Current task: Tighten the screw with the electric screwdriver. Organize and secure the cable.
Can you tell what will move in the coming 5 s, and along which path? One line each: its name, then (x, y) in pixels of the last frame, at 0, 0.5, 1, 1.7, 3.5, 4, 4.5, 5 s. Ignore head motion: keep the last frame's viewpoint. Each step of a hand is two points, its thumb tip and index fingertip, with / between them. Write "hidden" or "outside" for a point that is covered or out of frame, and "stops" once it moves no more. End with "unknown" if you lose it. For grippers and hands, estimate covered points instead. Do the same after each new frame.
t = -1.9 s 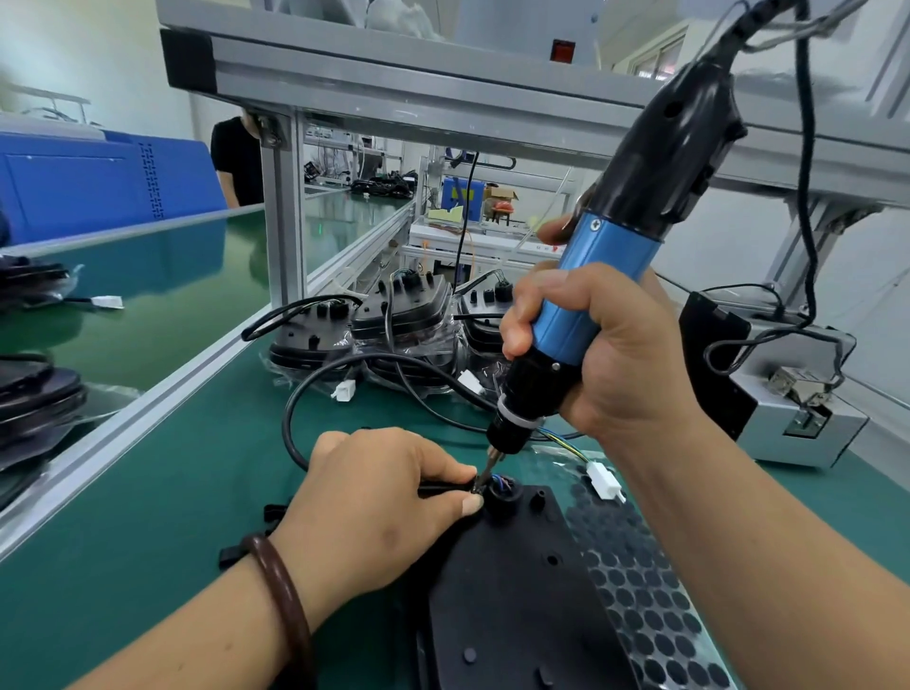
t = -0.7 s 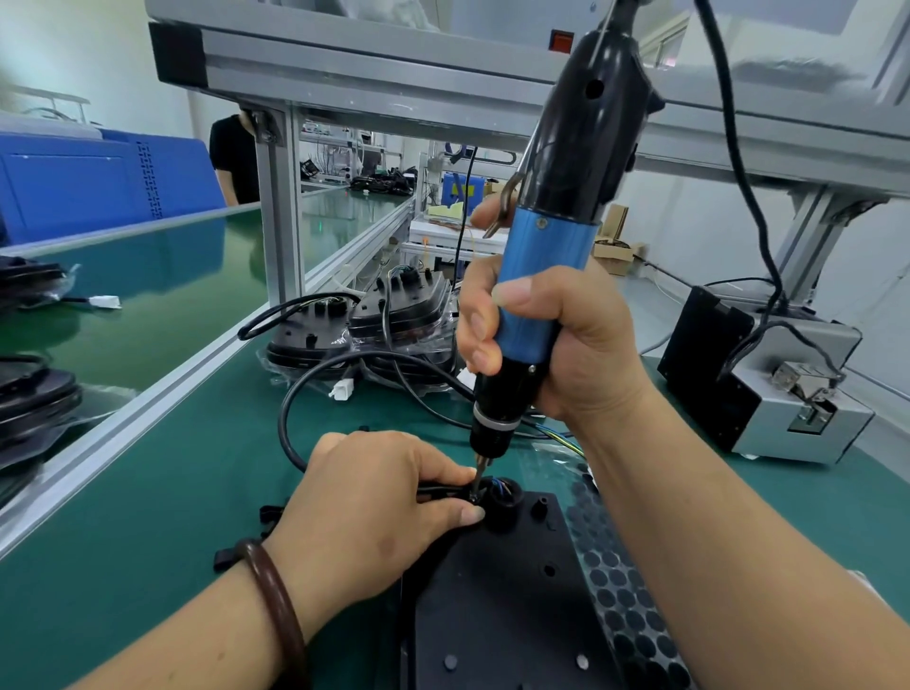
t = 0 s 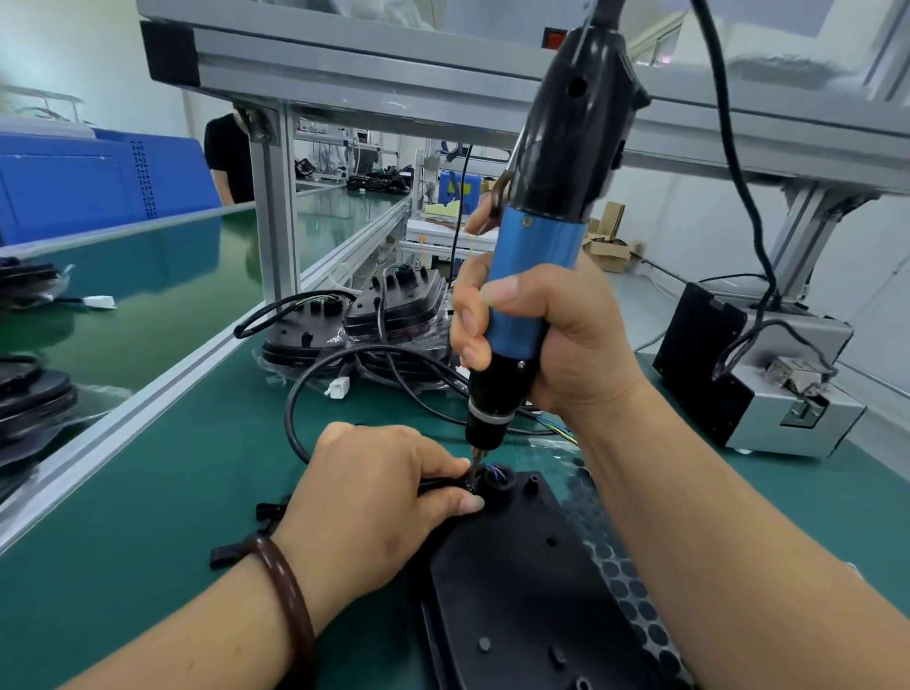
blue and black electric screwdriver: (536, 253) (537, 254) (656, 162) (820, 346) outside stops
black plastic base: (523, 595) (522, 595) (512, 575) (503, 570) (525, 586) stops
black cable with white connector: (358, 349) (360, 347) (368, 347) (383, 348) (395, 351) stops
clear sheet of black round stickers: (614, 576) (614, 576) (614, 576) (614, 576) (614, 576) (615, 573) (615, 534) (630, 542)
left hand: (488, 490)/(473, 448) (486, 492)/(475, 450) (490, 496)/(491, 439) (497, 498)/(526, 469) (533, 421)/(547, 431) (577, 447)/(581, 452) (582, 433)/(588, 415) (603, 412)/(611, 394)
right hand: (480, 300)/(456, 237) (480, 298)/(466, 247) (546, 228)/(530, 195) (736, 313)/(733, 328) (612, 453)/(641, 466) (611, 444)/(609, 431) (606, 423)/(606, 451) (620, 416)/(618, 444)

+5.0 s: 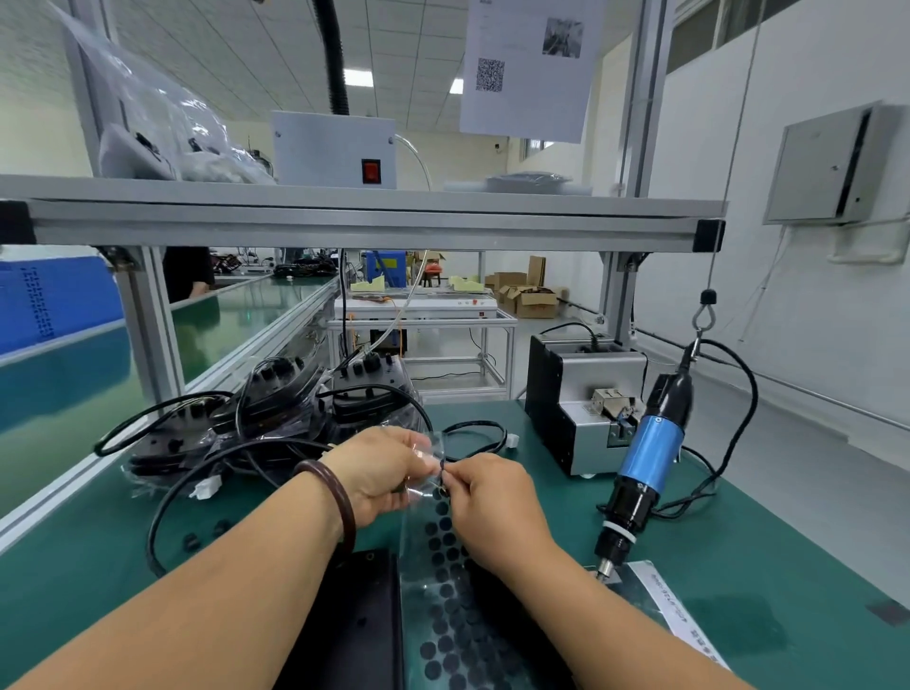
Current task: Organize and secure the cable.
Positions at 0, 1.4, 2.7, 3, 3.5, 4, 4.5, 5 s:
clear sheet of black round stickers: (448, 583) (469, 604) (471, 620) (470, 624) (468, 630) (459, 670) outside outside
left hand: (434, 467)/(439, 450) (440, 475)/(450, 413) (401, 461)/(415, 436) (392, 462)/(408, 437) (390, 465)/(407, 437) (331, 488)/(353, 445) (301, 607)/(316, 582) (290, 613)/(296, 603)
right hand: (446, 468)/(451, 494) (474, 453)/(468, 478) (433, 448)/(421, 465) (432, 443)/(422, 457) (415, 456)/(409, 467) (376, 537)/(374, 540) (371, 602)/(366, 619) (359, 607)/(367, 622)

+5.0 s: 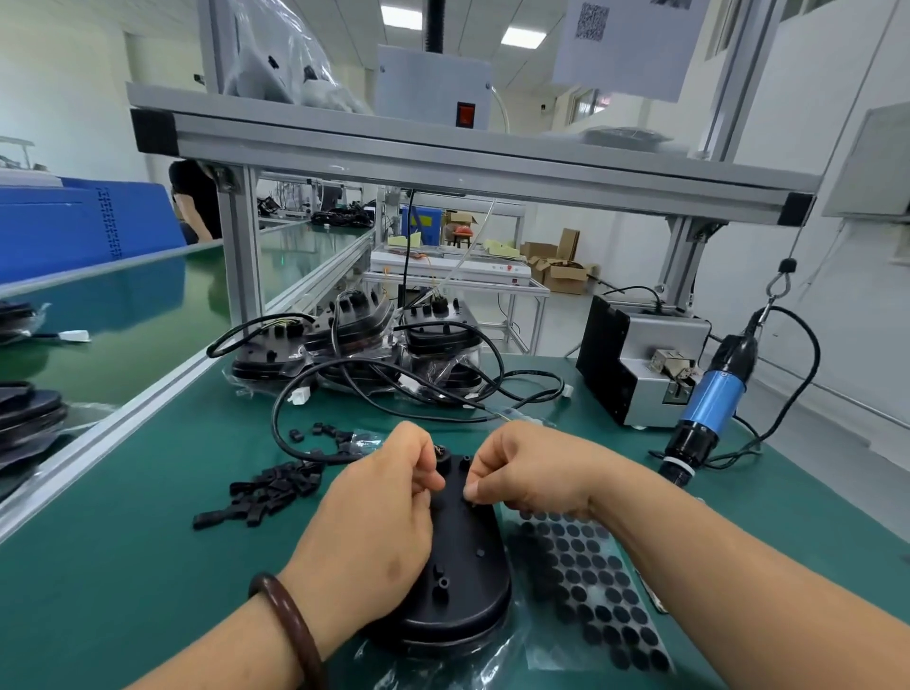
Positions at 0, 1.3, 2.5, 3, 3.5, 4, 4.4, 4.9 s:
black plastic base: (448, 552) (448, 552) (448, 552) (448, 552) (448, 552) (429, 538) (406, 499) (179, 399)
black cable with white connector: (344, 361) (344, 361) (344, 327) (518, 423) (531, 515) (474, 475) (438, 442) (213, 342)
clear sheet of black round stickers: (583, 569) (579, 552) (549, 529) (549, 529) (549, 529) (549, 529) hidden hidden
left hand: (416, 484)/(433, 471) (429, 502)/(446, 499) (374, 444)/(408, 422) (370, 247)/(414, 170) (398, 428)/(413, 435) (341, 486)/(356, 472) (299, 469)/(292, 435) (71, 402)/(55, 372)
right hand: (462, 493)/(474, 501) (504, 422)/(513, 470) (431, 356)/(437, 365) (453, 317)/(445, 310) (485, 451)/(453, 408) (483, 476)/(463, 453) (450, 441)/(435, 426) (224, 337)/(212, 332)

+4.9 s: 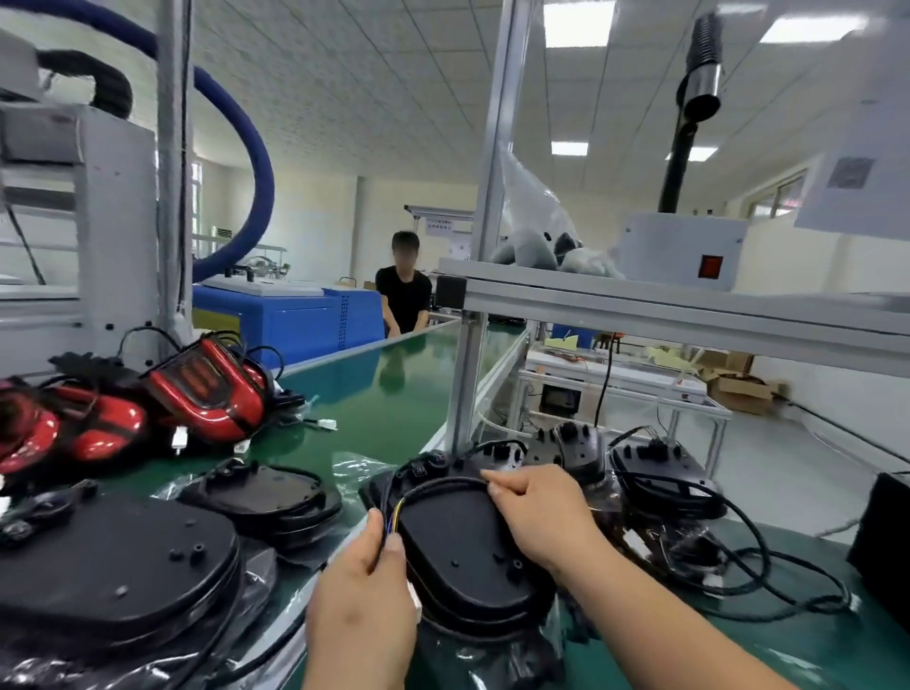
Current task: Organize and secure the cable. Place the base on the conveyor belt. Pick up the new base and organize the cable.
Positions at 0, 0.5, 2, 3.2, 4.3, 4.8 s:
black plastic base: (462, 543) (300, 463) hidden hidden hidden hidden
black cable with white connector: (481, 482) (311, 425) hidden hidden hidden hidden
black plastic base: (566, 451) (566, 451) (572, 451) (643, 435) (754, 616) (736, 660)
black cable with white connector: hidden hidden (581, 519) (631, 400) (682, 343) (768, 339)
left hand: (390, 532)/(377, 498) (249, 467)/(219, 465) (585, 460)/(545, 435) (623, 409)/(621, 418) (665, 319)/(676, 310) (746, 356)/(779, 329)
right hand: (490, 478)/(475, 469) (326, 425)/(316, 421) (658, 461)/(655, 471) (637, 449)/(645, 431) (812, 650)/(777, 612) unknown

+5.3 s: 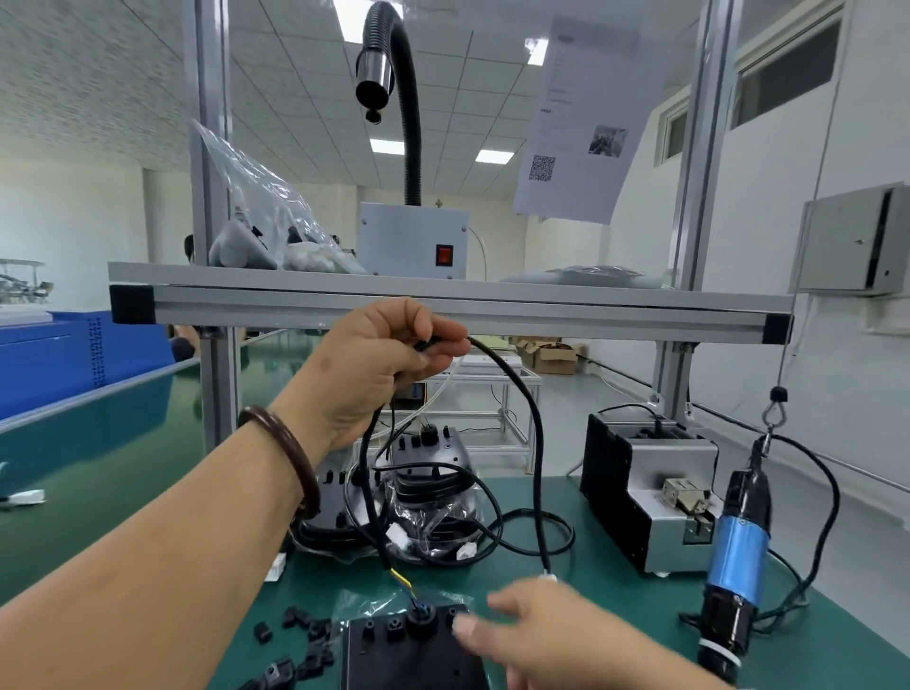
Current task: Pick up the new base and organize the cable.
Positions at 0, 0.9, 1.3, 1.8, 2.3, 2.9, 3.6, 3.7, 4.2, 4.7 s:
black plastic base: (412, 669) (412, 669) (412, 669) (412, 669) (412, 669) (412, 669) outside outside outside outside
black cable with white connector: (424, 344) (431, 439) (382, 418) (446, 418) (431, 436) (397, 432) (321, 528) (323, 528) (295, 562) (248, 616)
left hand: (416, 366)/(427, 344) (444, 431)/(443, 408) (377, 411)/(378, 420) (448, 409)/(430, 420) (436, 427)/(435, 429) (399, 428)/(402, 394) (402, 605)/(420, 582) (402, 609)/(420, 582) (402, 680)/(397, 660) (405, 686)/(409, 654)
right hand: (441, 637)/(476, 647) (460, 411)/(453, 427) (560, 421)/(571, 435) (661, 434)/(673, 446) (647, 458)/(662, 457) (610, 465)/(614, 464) (441, 580)/(434, 587) (423, 594)/(409, 583) (411, 670)/(398, 655) (302, 595)/(294, 592)

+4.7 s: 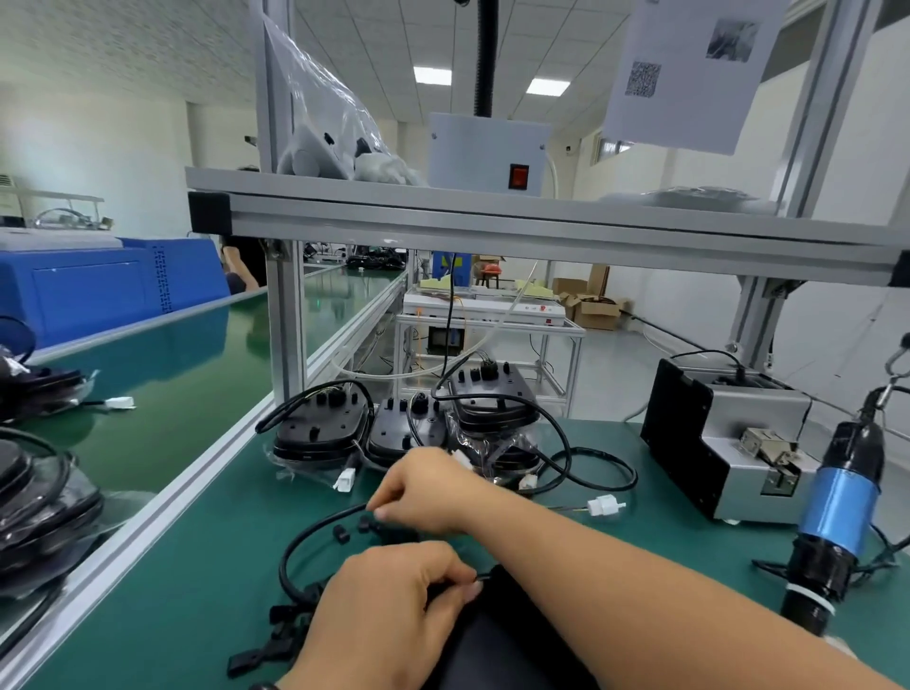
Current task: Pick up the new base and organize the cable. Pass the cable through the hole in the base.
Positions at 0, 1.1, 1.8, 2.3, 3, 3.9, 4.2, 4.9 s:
black plastic base: (505, 654) (491, 644) (514, 675) (514, 675) outside outside stops
black cable with white connector: (348, 512) (335, 509) (373, 513) (373, 513) (392, 515) stops
small black cable clip: hidden hidden (466, 520) (484, 509) (481, 555) (481, 562) (482, 576) (472, 581)
left hand: (489, 592)/(496, 564) (485, 591)/(491, 545) (478, 542)/(500, 500) (474, 561)/(487, 516) (470, 581)/(474, 578) (469, 580)/(480, 569) stops
right hand: (379, 504)/(369, 501) (383, 495)/(370, 495) (465, 514)/(461, 511) (479, 500)/(486, 510) (466, 538)/(478, 550) (465, 543)/(477, 558) (468, 551)/(483, 563) (465, 583)/(481, 578)

